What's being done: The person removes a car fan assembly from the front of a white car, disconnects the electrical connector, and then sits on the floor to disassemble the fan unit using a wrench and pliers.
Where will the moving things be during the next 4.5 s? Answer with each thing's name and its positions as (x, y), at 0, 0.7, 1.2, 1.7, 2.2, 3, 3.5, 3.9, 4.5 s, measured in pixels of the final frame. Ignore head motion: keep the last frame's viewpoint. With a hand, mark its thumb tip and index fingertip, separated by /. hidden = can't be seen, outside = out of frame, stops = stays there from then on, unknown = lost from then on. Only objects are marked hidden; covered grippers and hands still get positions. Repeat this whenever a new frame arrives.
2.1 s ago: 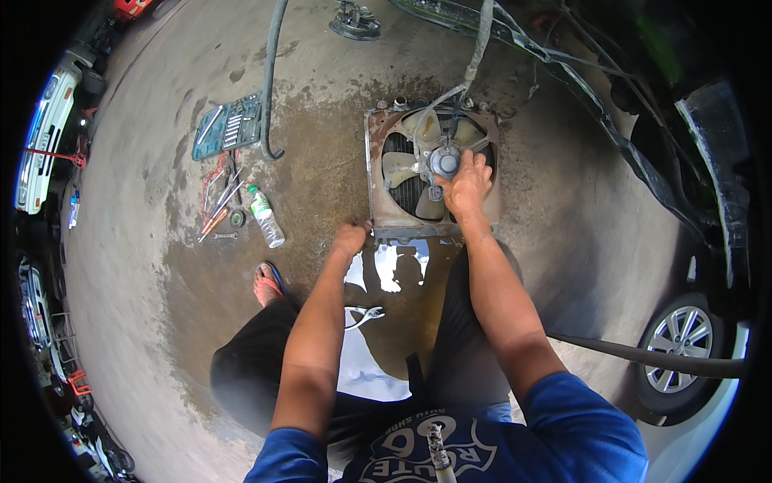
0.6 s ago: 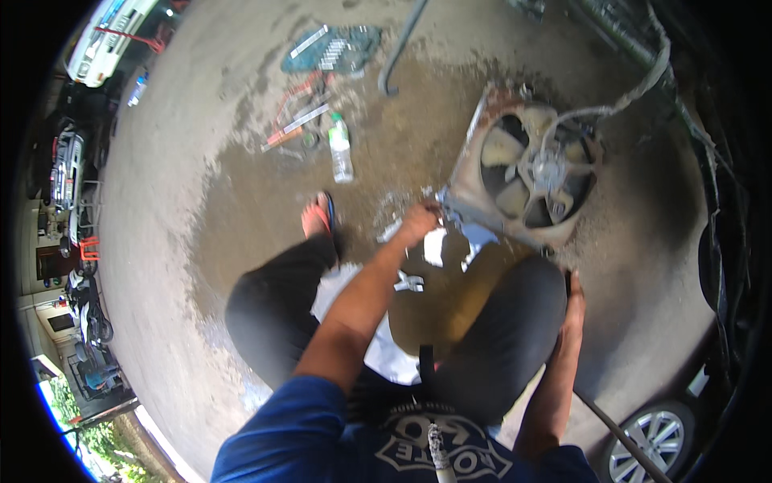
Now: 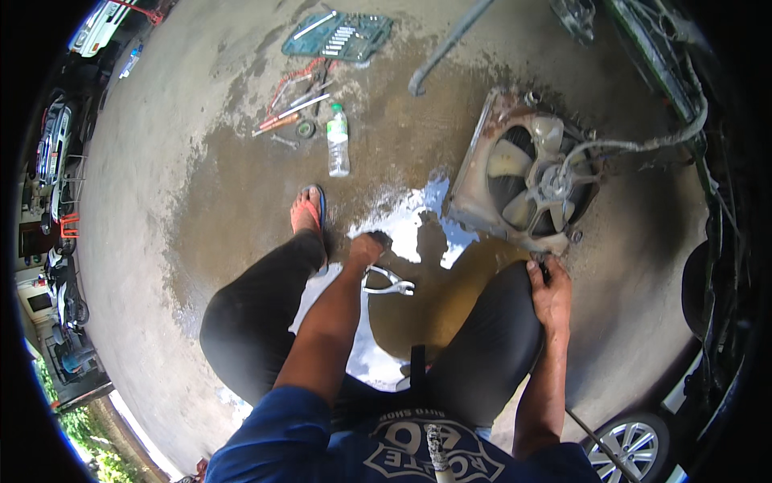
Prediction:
chrome ratchet handle: hidden hidden hidden hidden (322, 3) (322, 3) (336, 13) (305, 1) (29, 266)
steel extension bar with socket: (315, 25) (315, 25) (315, 25) (315, 25) (315, 25) (315, 25) (328, 40) (284, 23) (114, 179)
lit cigarette: (439, 456) (439, 456) outside hidden hidden (208, 206) (310, 206) (238, 185) hidden
left hand: (376, 246)/(374, 244) (356, 160)/(347, 163) (345, 162)/(350, 161) unknown
right hand: (533, 265)/(539, 261) (504, 304)/(510, 284) (483, 413)/(492, 397) (394, 457)/(403, 431) (253, 335)/(308, 327) outside (356, 29)/(353, 27) (310, 20)/(316, 17) (82, 219)/(117, 246)

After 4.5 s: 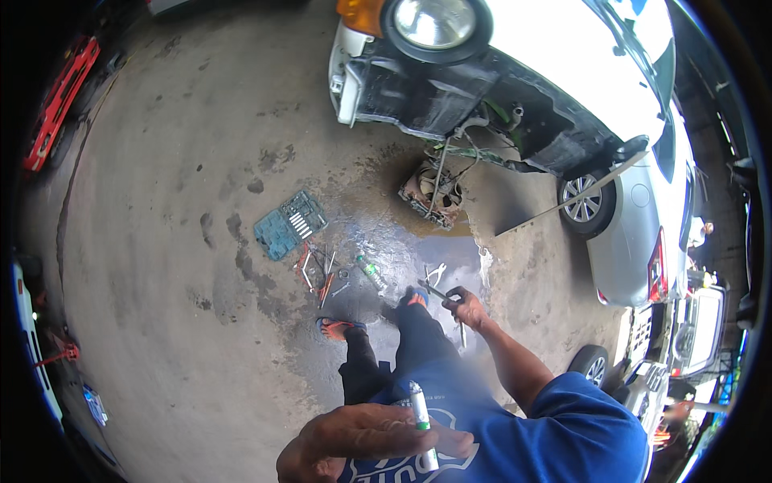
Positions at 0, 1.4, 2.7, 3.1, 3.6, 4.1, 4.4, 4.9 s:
chrome ratchet handle: (461, 321) (542, 281) (494, 206) (485, 220) (476, 205) (474, 209) (481, 224) (463, 211)
steel extension bar with socket: (434, 291) (520, 282) (467, 212) (463, 211) (463, 211) (456, 221) (447, 220) (441, 218)
lit cigarette: (423, 425) (597, 387) stops
left hand: outside/(413, 435) (443, 306)/(442, 309) (448, 223)/(449, 226) (444, 224)/(445, 227) (447, 227)/(446, 231) (432, 232)/(436, 235) (429, 226)/(429, 230) (431, 227)/(427, 224)
right hand: (443, 305)/(447, 300) (532, 286)/(535, 287) (477, 202)/(481, 204) (469, 200)/(471, 204) (473, 210)/(475, 208) (470, 215)/(466, 214) (457, 215)/(461, 216) (449, 220)/(450, 217)

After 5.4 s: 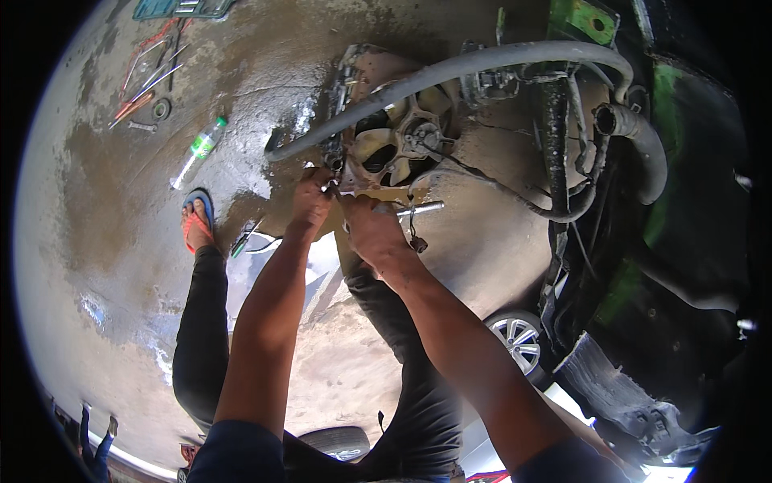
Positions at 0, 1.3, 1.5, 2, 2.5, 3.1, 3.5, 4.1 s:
radiator with rusty fan assembly: (393, 127) (402, 143) (400, 137) (402, 138) (404, 142) (403, 145) (394, 136) (394, 136)
chrome ratchet handle: (410, 210) (355, 268) (337, 281) (305, 249) stops
steel extension bar with socket: (340, 193) (368, 219) (351, 204) (345, 197) (338, 189) (327, 157) (323, 179) hidden
left hand: (331, 186)/(335, 174) (320, 181)/(333, 167) (324, 186)/(334, 174) (331, 191)/(338, 183) (318, 178)/(324, 167) (314, 150)/(310, 146) (316, 159)/(312, 149) (318, 164)/(312, 152)
right hand: (352, 219)/(349, 201) (368, 220)/(356, 219) (342, 228)/(339, 235) (360, 206)/(369, 217) (341, 204)/(349, 202) (320, 171)/(336, 162) (325, 186)/(332, 175) (332, 190)/(334, 174)

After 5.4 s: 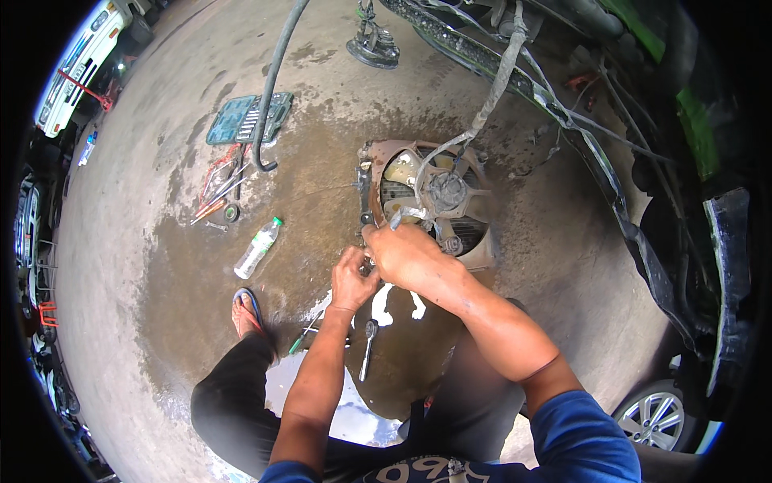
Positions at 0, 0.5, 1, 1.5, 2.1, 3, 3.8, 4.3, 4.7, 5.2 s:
chrome ratchet handle: (368, 349) (368, 349) (368, 349) (368, 349) (368, 349) (368, 349) (370, 348) (373, 330) (340, 284) (353, 282)
steel extension bar with socket: (368, 256) (380, 264) (389, 258) (392, 250) (391, 223) (345, 270) (320, 282) (310, 262) (316, 250) (339, 240)
left hand: (376, 267)/(370, 254) (388, 274)/(377, 262) (394, 276)/(383, 264) (392, 280)/(387, 269) (398, 276)/(388, 269) (323, 300)/(321, 295) (316, 258)/(319, 260) (311, 249)/(314, 245) (316, 256)/(320, 247) (344, 243)/(345, 233)
right hand: (380, 258)/(380, 245) (389, 266)/(385, 254) (389, 257)/(390, 247) (398, 239)/(396, 232) (401, 213)/(399, 202) (352, 274)/(351, 265) (371, 343)/(392, 333) (364, 327)/(377, 318) (344, 239)/(335, 264) (357, 225)/(350, 246)

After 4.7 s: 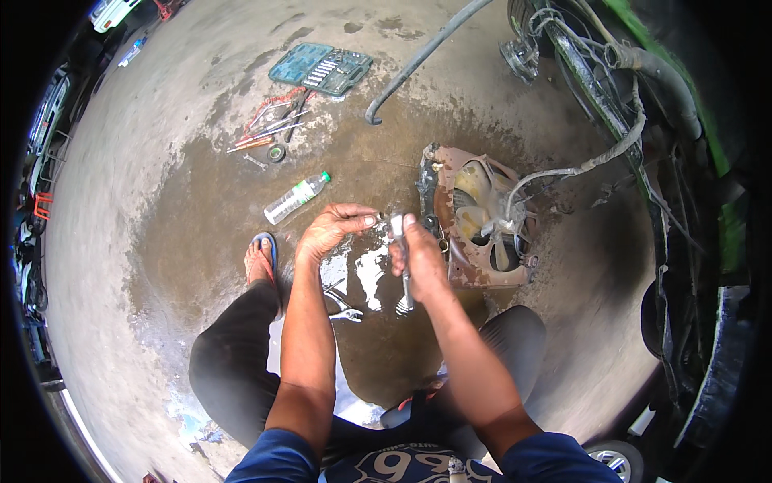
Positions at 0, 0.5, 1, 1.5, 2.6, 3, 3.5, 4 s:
chrome ratchet handle: (403, 260) (422, 263) (484, 191) (488, 180) (469, 183) (486, 188) (409, 160) (437, 170)
steel extension bar with socket: (372, 219) (405, 216) (454, 143) (463, 141) (446, 148) (454, 155) (432, 169) (442, 164)
left hand: (372, 224)/(374, 216) (410, 221)/(410, 211) (452, 239)/(412, 201) (461, 256)/(416, 235) (469, 261)/(426, 248) (473, 264)/(429, 244) (476, 269)/(439, 248) (477, 277)/(438, 240)
right hand: (410, 216)/(390, 238) (430, 208)/(414, 226) (475, 126)/(503, 119) (485, 119)/(496, 126) (462, 122)/(473, 128) (481, 129)/(486, 140) (466, 133)/(459, 134) (468, 124)/(465, 129)

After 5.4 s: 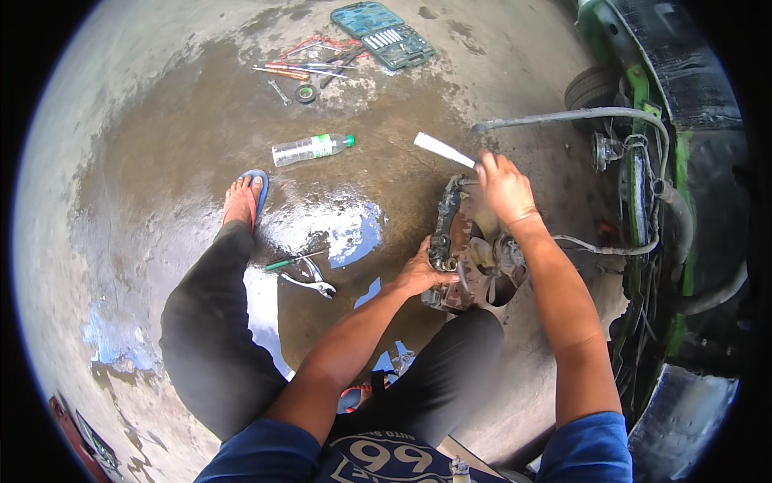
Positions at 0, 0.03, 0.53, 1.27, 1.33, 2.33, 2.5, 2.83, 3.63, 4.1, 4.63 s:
chrome ratchet handle: (450, 153) (458, 138) (517, 165) (497, 195) (502, 190) (517, 133) (528, 145) (526, 137) (495, 156) (493, 148) (524, 132)
steel extension bar with socket: (470, 181) (472, 182) (482, 170) (481, 173) (481, 172) (491, 177) (492, 174) (491, 175) (484, 170) (486, 172) (491, 170)
right hand: (479, 169)/(483, 159) (485, 161)/(491, 155) (506, 151)/(505, 155) (513, 174)/(499, 166) (513, 170)/(502, 165) (512, 162)/(514, 165) (513, 162)/(521, 169) (512, 159)/(518, 173) (507, 162)/(508, 160) (511, 162)/(515, 156) (509, 157)/(513, 168)

